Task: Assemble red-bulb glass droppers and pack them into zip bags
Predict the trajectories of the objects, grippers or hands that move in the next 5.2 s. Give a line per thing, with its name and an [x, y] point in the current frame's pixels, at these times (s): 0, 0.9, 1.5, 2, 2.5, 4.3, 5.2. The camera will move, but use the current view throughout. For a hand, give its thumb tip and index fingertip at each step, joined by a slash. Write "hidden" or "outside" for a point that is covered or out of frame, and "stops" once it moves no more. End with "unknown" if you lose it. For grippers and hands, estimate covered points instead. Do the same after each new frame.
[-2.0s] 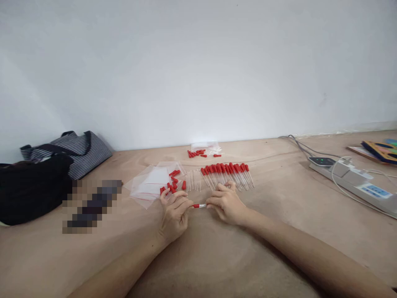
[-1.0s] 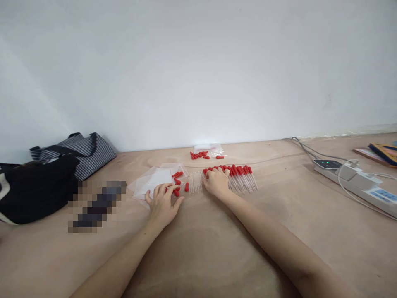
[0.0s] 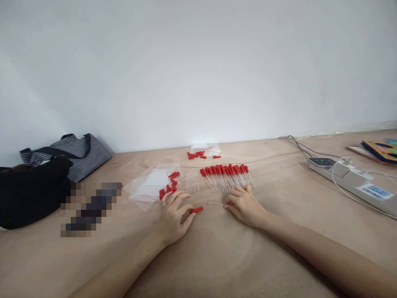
clear glass dropper tube: [216, 204] [211, 203] [208, 209] [208, 211] [205, 211] hidden hidden
left hand: [192, 211]/[194, 212] [199, 207]/[204, 205] [199, 207]/[201, 210] [200, 209]/[201, 213] [199, 211]/[201, 214] [170, 173]/[169, 176] [179, 213]/[196, 217]
right hand: [226, 205]/[230, 208] [218, 203]/[216, 206] [213, 210]/[212, 213] [212, 210]/[210, 212] [208, 209]/[208, 215] unknown

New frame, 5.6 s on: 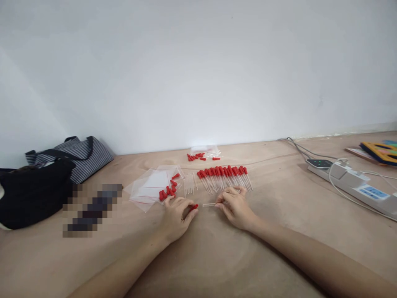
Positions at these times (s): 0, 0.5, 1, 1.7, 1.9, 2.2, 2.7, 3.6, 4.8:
red rubber bulb: [194, 206] [194, 208] [194, 213] [197, 214] [198, 214] [196, 214] [191, 211] [195, 180] hidden
clear glass dropper tube: [210, 204] [205, 207] [205, 212] [205, 214] [205, 214] [202, 213] [203, 210] [201, 187] hidden
left hand: [195, 209]/[195, 209] [195, 209]/[197, 210] [197, 213]/[198, 217] [199, 212]/[200, 216] [200, 212]/[201, 216] [200, 212]/[199, 218] [196, 214]/[195, 209] [177, 195]/[175, 186] [178, 173]/[178, 175]
right hand: [218, 203]/[218, 206] [212, 208]/[207, 209] [215, 210]/[207, 211] [212, 210]/[212, 220] [211, 211]/[212, 220] [208, 211]/[207, 221] [207, 207]/[206, 218] [203, 191]/[202, 194] unknown

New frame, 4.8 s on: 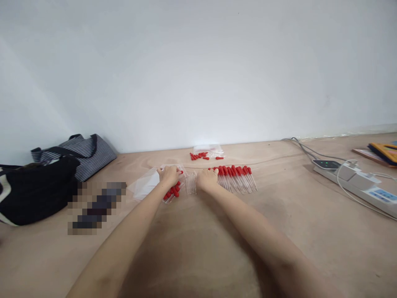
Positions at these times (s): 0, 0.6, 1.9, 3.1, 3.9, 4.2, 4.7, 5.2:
red rubber bulb: [180, 172] [192, 215] [201, 211] [200, 210] hidden hidden hidden hidden
clear glass dropper tube: hidden [216, 210] [211, 211] [208, 210] hidden hidden hidden hidden
left hand: [181, 172]/[181, 174] [194, 215]/[192, 213] [204, 211]/[205, 214] [203, 210]/[203, 212] [176, 199]/[176, 190] [174, 199]/[173, 190] [175, 196]/[175, 189] [179, 196]/[180, 190]

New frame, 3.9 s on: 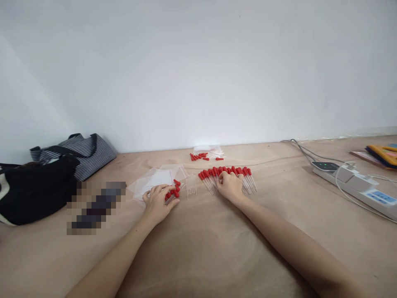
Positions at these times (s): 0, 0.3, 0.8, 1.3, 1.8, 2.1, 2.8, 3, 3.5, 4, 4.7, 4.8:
red rubber bulb: hidden hidden hidden hidden [193, 204] [203, 208] [202, 204] [203, 206] [200, 203] [200, 206] [201, 211] [199, 208]
clear glass dropper tube: hidden hidden hidden hidden [211, 191] [220, 197] [214, 205] [212, 208] [212, 204] [212, 207] stops
left hand: [177, 199]/[176, 190] [174, 199]/[173, 190] [175, 196]/[176, 189] [179, 196]/[180, 190] [193, 206]/[197, 201] [202, 209]/[205, 206] [202, 205]/[205, 206] [204, 207]/[207, 208] [203, 204]/[205, 202] [204, 206]/[206, 205] [207, 211]/[207, 210] [206, 211]/[206, 208]
right hand: [220, 179]/[221, 180] [213, 180]/[214, 182] [198, 181]/[201, 182] [195, 184]/[197, 185] [219, 193]/[216, 194] [230, 202]/[225, 203] [222, 209]/[218, 209] [221, 210]/[214, 208] [222, 205]/[216, 207] [219, 210]/[214, 211] [214, 208]/[213, 217] [214, 209]/[212, 214]

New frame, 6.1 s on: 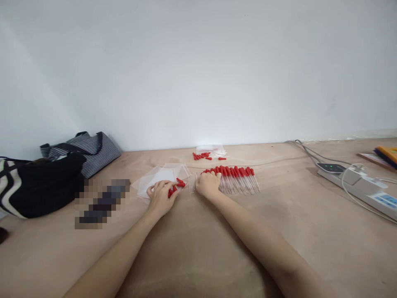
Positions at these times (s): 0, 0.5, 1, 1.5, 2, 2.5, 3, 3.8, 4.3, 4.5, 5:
red rubber bulb: [182, 185] [184, 182] [204, 207] [203, 203] [203, 203] [205, 206] [204, 207] [206, 209] [206, 209] [206, 210] [200, 206]
clear glass dropper tube: hidden hidden [222, 196] [218, 202] [214, 204] [213, 207] [213, 207] [213, 208] [213, 209] [214, 210] [209, 206]
left hand: [178, 190]/[178, 186] [185, 184]/[186, 185] [201, 209]/[206, 206] [205, 204]/[206, 206] [205, 204]/[207, 203] [207, 207]/[209, 207] [207, 207]/[209, 205] [209, 209]/[213, 205] [207, 207]/[211, 209] [208, 208]/[211, 211] [204, 206]/[205, 207]
right hand: [199, 181]/[201, 182] [202, 180]/[203, 181] [236, 200]/[227, 196] [227, 204]/[226, 207] [222, 208]/[215, 205] [224, 209]/[215, 207] [221, 207]/[216, 209] [218, 207]/[215, 211] [219, 208]/[218, 211] [218, 208]/[218, 213] [216, 206]/[212, 206]

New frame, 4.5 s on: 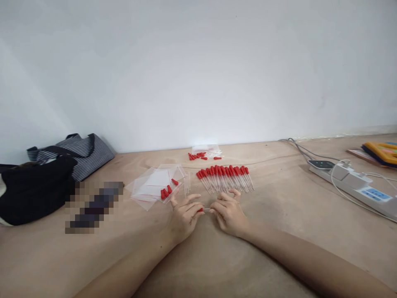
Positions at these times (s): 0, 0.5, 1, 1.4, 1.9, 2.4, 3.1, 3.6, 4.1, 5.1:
red rubber bulb: [200, 210] [194, 207] [195, 183] [194, 181] [192, 178] stops
clear glass dropper tube: [208, 210] [204, 206] [200, 191] [198, 189] [196, 188] stops
red rubber bulb: [169, 189] [169, 189] [169, 189] [169, 189] [170, 189] [185, 197] [198, 203] [200, 201] [202, 203] [203, 211]
clear glass dropper tube: hidden hidden hidden hidden hidden [200, 184] [215, 201] [212, 201] [210, 205] [210, 211]
left hand: [202, 208]/[206, 211] [198, 206]/[200, 207] [177, 202]/[171, 185] [171, 198]/[166, 192] [173, 189]/[169, 191] [184, 198]/[184, 198] [197, 203]/[200, 203] [201, 204]/[202, 204] [202, 205]/[204, 206] [207, 211]/[206, 214]
right hand: [213, 207]/[213, 213] [211, 206]/[207, 206] [204, 194]/[206, 197] [197, 182]/[199, 183] [190, 181]/[191, 181] [204, 187]/[205, 190] [221, 202]/[219, 203] [220, 201]/[219, 204] [216, 206]/[212, 206] [213, 208]/[215, 218]

